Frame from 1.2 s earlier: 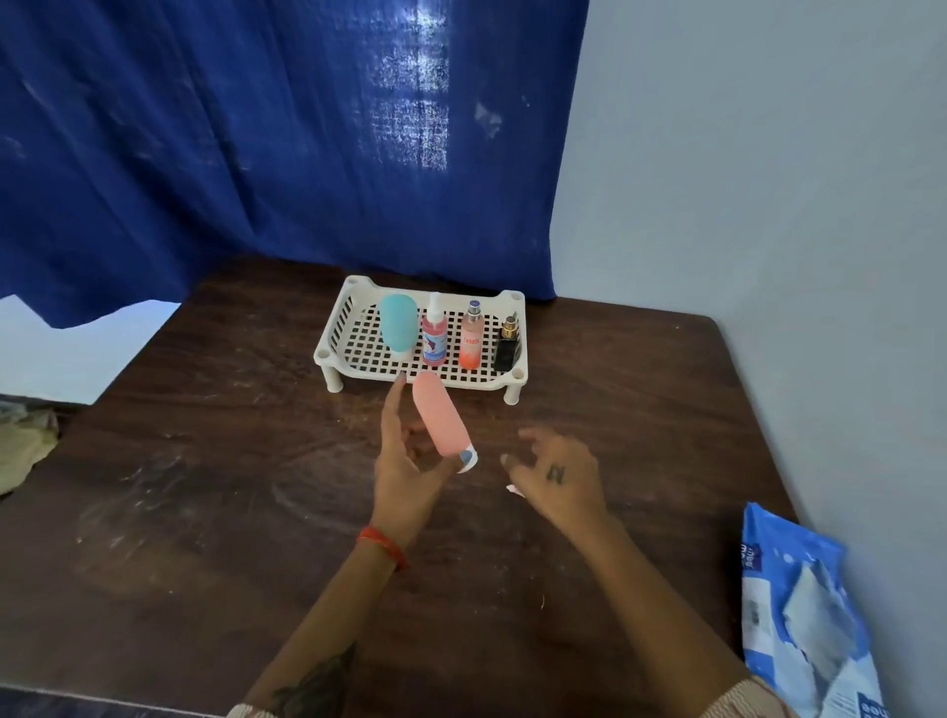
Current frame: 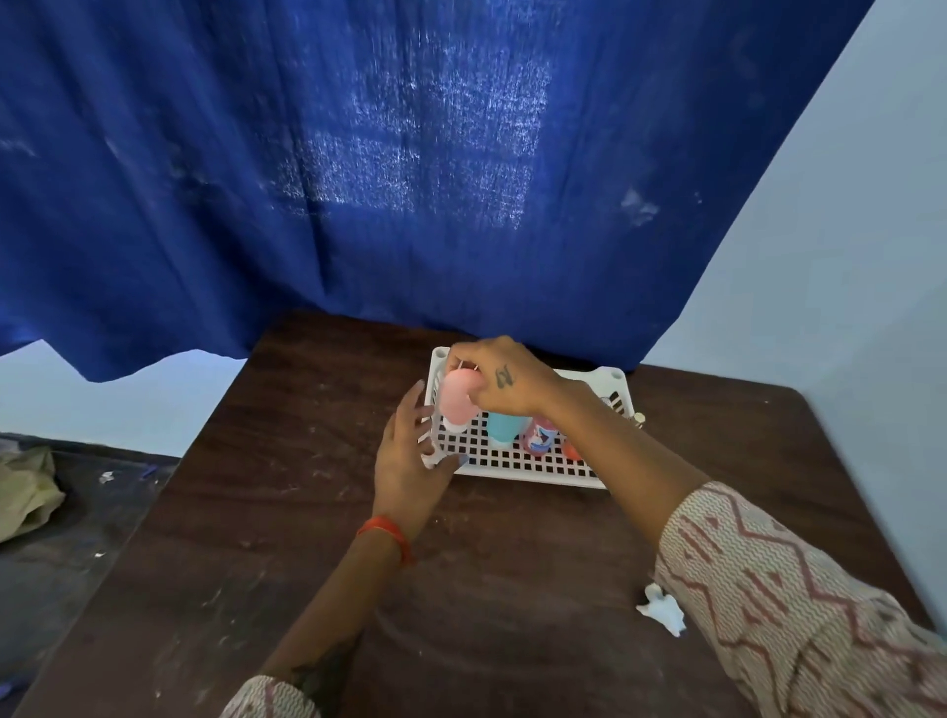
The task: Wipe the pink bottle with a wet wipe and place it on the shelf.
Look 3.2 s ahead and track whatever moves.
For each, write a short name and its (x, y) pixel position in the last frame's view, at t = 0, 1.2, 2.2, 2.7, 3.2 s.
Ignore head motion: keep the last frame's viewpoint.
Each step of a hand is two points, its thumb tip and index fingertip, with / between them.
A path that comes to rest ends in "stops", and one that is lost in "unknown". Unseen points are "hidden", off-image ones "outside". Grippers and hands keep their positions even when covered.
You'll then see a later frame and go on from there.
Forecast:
crumpled white wet wipe: (661, 608) (661, 608) (761, 617) outside outside
left hand: (465, 457)/(421, 379) (528, 449)/(505, 376) (720, 613)/(744, 606) outside outside
right hand: (475, 397)/(448, 379) (554, 400)/(557, 359) (747, 626)/(765, 620) outside outside

